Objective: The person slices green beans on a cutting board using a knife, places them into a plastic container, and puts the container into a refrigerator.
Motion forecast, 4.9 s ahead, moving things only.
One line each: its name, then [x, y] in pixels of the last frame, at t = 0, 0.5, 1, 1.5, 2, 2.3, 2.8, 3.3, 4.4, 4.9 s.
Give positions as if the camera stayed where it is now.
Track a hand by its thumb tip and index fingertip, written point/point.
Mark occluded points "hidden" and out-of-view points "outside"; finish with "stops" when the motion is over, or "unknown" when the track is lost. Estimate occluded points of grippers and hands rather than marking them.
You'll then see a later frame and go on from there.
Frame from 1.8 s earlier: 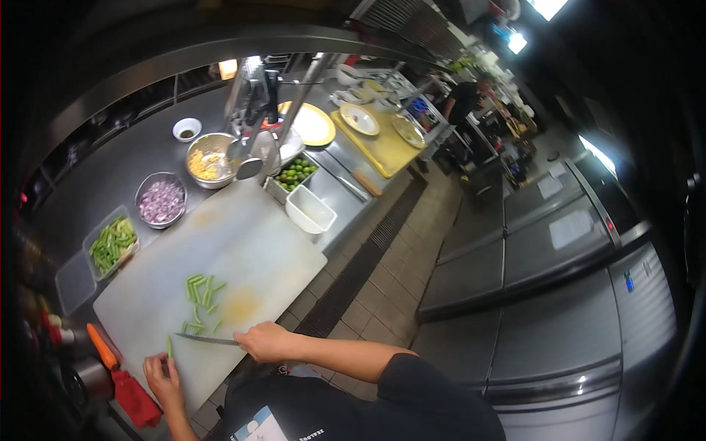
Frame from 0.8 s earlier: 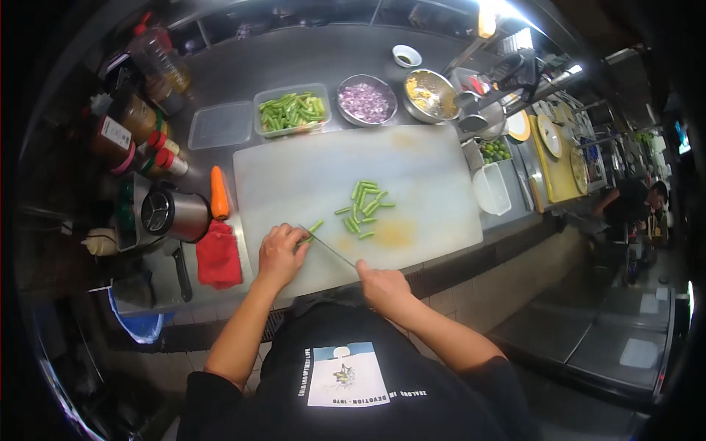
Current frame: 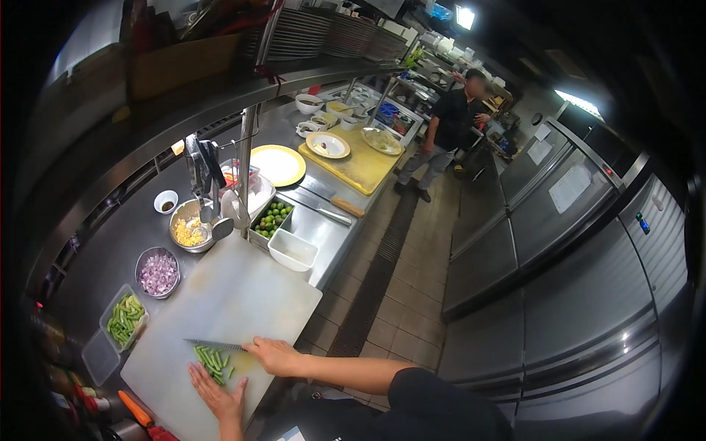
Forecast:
chef's knife with black handle: [224, 346] [259, 321] [263, 322] [266, 333] [273, 329] [268, 329] [267, 341] [257, 345] [262, 351] [253, 346]
bunch of cut green beans: [214, 363] [224, 345] [227, 332] [210, 324] [192, 316] [181, 310] [123, 313] hidden hidden hidden
left hand: [243, 381]/[198, 364] [240, 349]/[211, 329] [241, 336]/[232, 329] [244, 334]/[236, 329] [243, 330]/[237, 328] [188, 296]/[190, 304] [130, 308]/[117, 304] [234, 345]/[215, 330] [223, 336]/[217, 333] [223, 339]/[219, 338]
right hand: [262, 356]/[247, 345] [297, 334]/[301, 334] [294, 345]/[297, 350] [290, 367]/[290, 372] [294, 364]/[293, 372] [291, 362]/[290, 371] [295, 371]/[295, 380] [285, 375]/[286, 383] [287, 375]/[291, 384] [281, 373]/[284, 383]

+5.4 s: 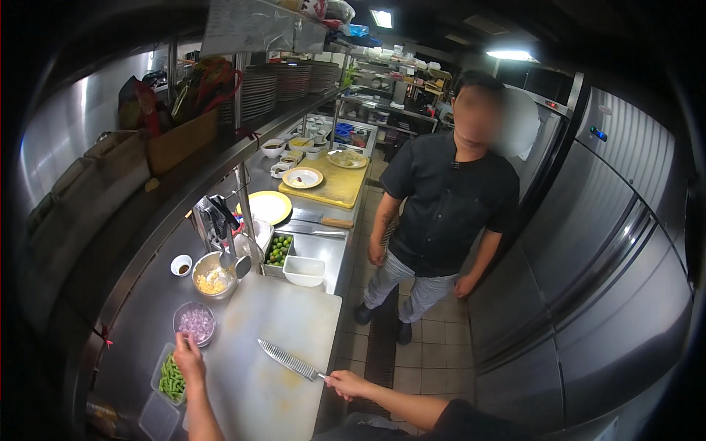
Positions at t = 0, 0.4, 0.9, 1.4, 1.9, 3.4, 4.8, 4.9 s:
chef's knife with black handle: [295, 363] [292, 361] [293, 362] [292, 363] [291, 364] [281, 321] stops
clear plastic container of green beans: [171, 376] [171, 376] [171, 376] [176, 373] [169, 371] [255, 374] stops
clear plastic lid: [159, 417] [159, 417] [159, 417] [159, 417] [159, 417] [159, 418] [273, 365] [270, 365]
left hand: [190, 335]/[188, 336] [187, 357]/[180, 354] [183, 350]/[162, 342] [157, 368]/[158, 368] [146, 364]/[148, 365] [169, 422]/[167, 421] [243, 376]/[243, 377] [239, 378]/[239, 379]
right hand: [325, 378]/[331, 386] [322, 378]/[328, 387] [323, 378]/[328, 387] [322, 378]/[328, 387] [321, 377]/[328, 386] [300, 324]/[299, 317] [277, 341]/[275, 333] [270, 338]/[270, 335]

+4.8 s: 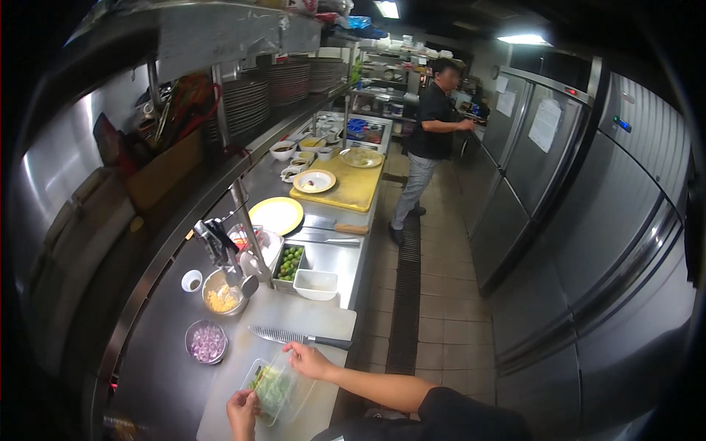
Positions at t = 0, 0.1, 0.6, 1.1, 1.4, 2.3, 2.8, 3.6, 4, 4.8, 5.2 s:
clear plastic container of green beans: [268, 391] [268, 391] [268, 391] [268, 391] [268, 391] [261, 394] [268, 403] [278, 399] [279, 411] [285, 416] [284, 424]
clear plastic lid: [281, 386] [278, 387] [271, 390] [264, 392] [259, 395] [261, 392] [268, 402] [279, 399] [279, 411] [286, 417] [285, 424]
left hand: [253, 395]/[254, 395] [249, 397]/[250, 396] [243, 395]/[238, 395] [231, 400]/[230, 400] [268, 403]/[240, 390] [245, 405]/[222, 402] [238, 410]/[241, 408] [241, 408]/[248, 396] [242, 408]/[255, 400] [258, 416]/[265, 404] [253, 423]/[261, 411]
right hand: [287, 359]/[285, 350] [280, 357]/[279, 353] [277, 357]/[280, 354] [262, 363]/[259, 358] [258, 384]/[246, 370] [260, 371]/[259, 355] [261, 376]/[271, 368] [284, 370]/[281, 367] [280, 381]/[276, 373] [288, 394]/[281, 385] [282, 397]/[280, 384]

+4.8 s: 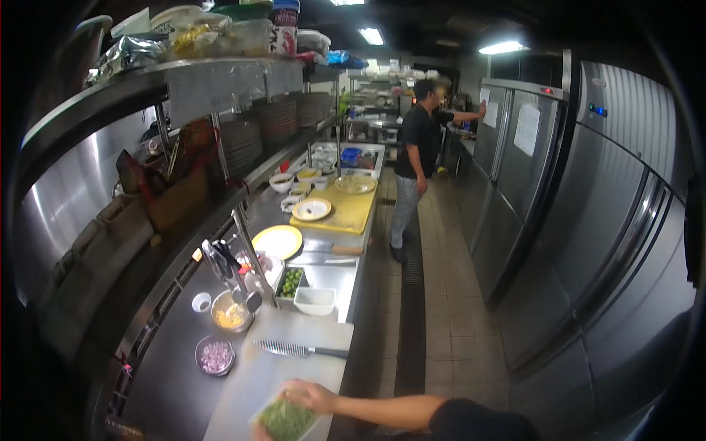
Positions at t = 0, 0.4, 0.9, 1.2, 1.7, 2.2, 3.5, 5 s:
clear plastic container of green beans: [287, 417] [285, 423] [290, 428] [299, 426] [312, 416] [266, 428] [287, 405] [257, 400]
clear plastic lid: [287, 416] [285, 422] [290, 427] [301, 425] [315, 415] [267, 427] [288, 404] [257, 399]
red cloth: hidden hidden hidden outside outside outside [264, 422] [233, 368]
left hand: [262, 419]/[270, 409] [257, 425]/[266, 416] [262, 430]/[272, 421] [279, 425]/[282, 425] outside outside/[236, 431] [252, 402]/[265, 384] [236, 405]/[244, 382]
right hand: [290, 397]/[284, 391] [284, 399]/[284, 390] [293, 404]/[294, 394] [305, 421]/[289, 392] [310, 411]/[311, 407] [260, 421]/[257, 407] [283, 395]/[287, 373] [292, 423]/[266, 417]

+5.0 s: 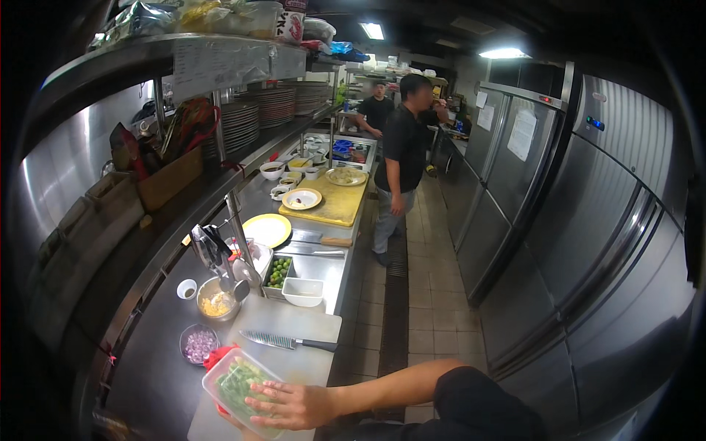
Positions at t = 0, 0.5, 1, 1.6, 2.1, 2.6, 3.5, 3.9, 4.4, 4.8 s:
clear plastic container of green beans: [245, 392] [242, 377] [250, 377] [248, 378] [262, 382] [271, 382] [276, 377] [294, 380] [287, 381] [286, 372]
clear plastic lid: [245, 391] [242, 376] [250, 375] [247, 376] [262, 381] [271, 381] [276, 376] [294, 379] [287, 380] [286, 371]
red cloth: [219, 358] [237, 409] [246, 407] [249, 405] [253, 409] [260, 409] [271, 410] [249, 379] [255, 386] [271, 404]
left hand: [222, 397]/[230, 373] [229, 404]/[235, 375] [232, 397]/[239, 369] [235, 395]/[243, 368] [238, 393]/[249, 372] [248, 391]/[269, 379] [254, 390]/[268, 376] [234, 378]/[244, 359] [241, 375]/[258, 359] [250, 394]/[264, 379]
right hand: [282, 418]/[255, 411] [279, 429]/[245, 398] [257, 413]/[255, 350] [254, 406]/[251, 347] [269, 384]/[271, 368] [276, 384]/[278, 365] [288, 376]/[281, 358] [295, 378]/[288, 375] [285, 377]/[283, 372] [284, 363]/[281, 361]

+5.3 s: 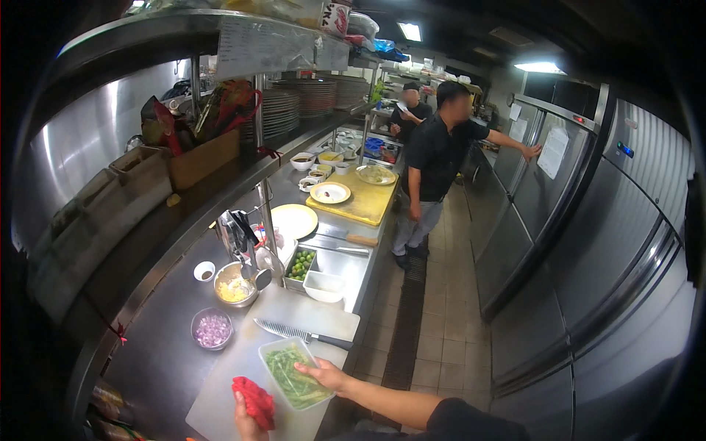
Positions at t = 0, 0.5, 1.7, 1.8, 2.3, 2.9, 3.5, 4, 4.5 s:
clear plastic container of green beans: [296, 374] [308, 373] [436, 277] [441, 258] [466, 269] [470, 280] [464, 297] [472, 299] [483, 296]
clear plastic lid: [296, 373] [309, 372] [436, 277] [441, 257] [466, 269] [471, 280] [465, 296] [472, 298] [483, 295]
left hand: [234, 391]/[251, 384] [237, 385]/[234, 378] [423, 278]/[422, 285] [427, 255]/[427, 264] [456, 264]/[456, 274] [466, 282]/[466, 289] [458, 297]/[455, 304] [467, 298]/[461, 305] [477, 292]/[473, 300]
right hand: [296, 364]/[291, 363] [309, 365]/[307, 360] [477, 271]/[473, 276] [492, 257]/[494, 258] [495, 323]/[500, 327] [562, 357]/[567, 367] [573, 362]/[575, 375] [576, 355]/[580, 372] [585, 346]/[586, 361]

